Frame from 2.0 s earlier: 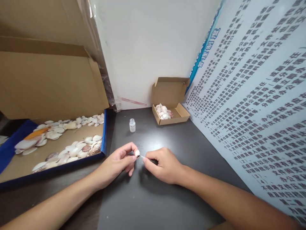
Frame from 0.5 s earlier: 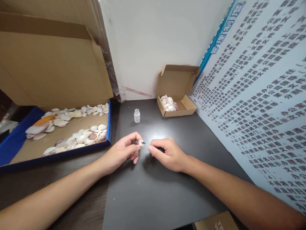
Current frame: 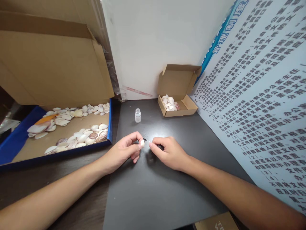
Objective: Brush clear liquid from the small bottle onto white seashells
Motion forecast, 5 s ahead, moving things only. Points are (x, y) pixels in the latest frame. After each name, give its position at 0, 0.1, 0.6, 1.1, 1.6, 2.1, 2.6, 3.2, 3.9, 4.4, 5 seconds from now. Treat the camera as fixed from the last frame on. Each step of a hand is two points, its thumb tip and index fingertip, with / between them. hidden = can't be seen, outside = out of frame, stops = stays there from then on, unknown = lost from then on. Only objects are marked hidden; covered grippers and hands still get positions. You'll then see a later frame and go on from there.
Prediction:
right hand: (150, 145)/(160, 154) (150, 147)/(160, 155) (149, 150)/(159, 158) (151, 148)/(161, 156) (149, 149)/(159, 156) (151, 146)/(161, 154) (150, 150)/(161, 156) (151, 151)/(162, 157) (151, 151)/(162, 157) (151, 145)/(156, 152) (152, 146)/(153, 153)

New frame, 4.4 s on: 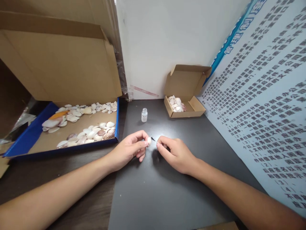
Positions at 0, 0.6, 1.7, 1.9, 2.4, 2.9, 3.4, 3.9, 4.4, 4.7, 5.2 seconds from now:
small brush with black cap handle: (162, 144) (161, 146) (162, 145) (162, 146) (162, 147) (162, 146) (161, 151) (161, 149) stops

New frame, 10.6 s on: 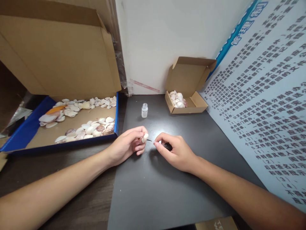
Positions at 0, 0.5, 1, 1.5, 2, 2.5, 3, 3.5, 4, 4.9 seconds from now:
left hand: (147, 134)/(145, 139) (149, 137)/(145, 140) stops

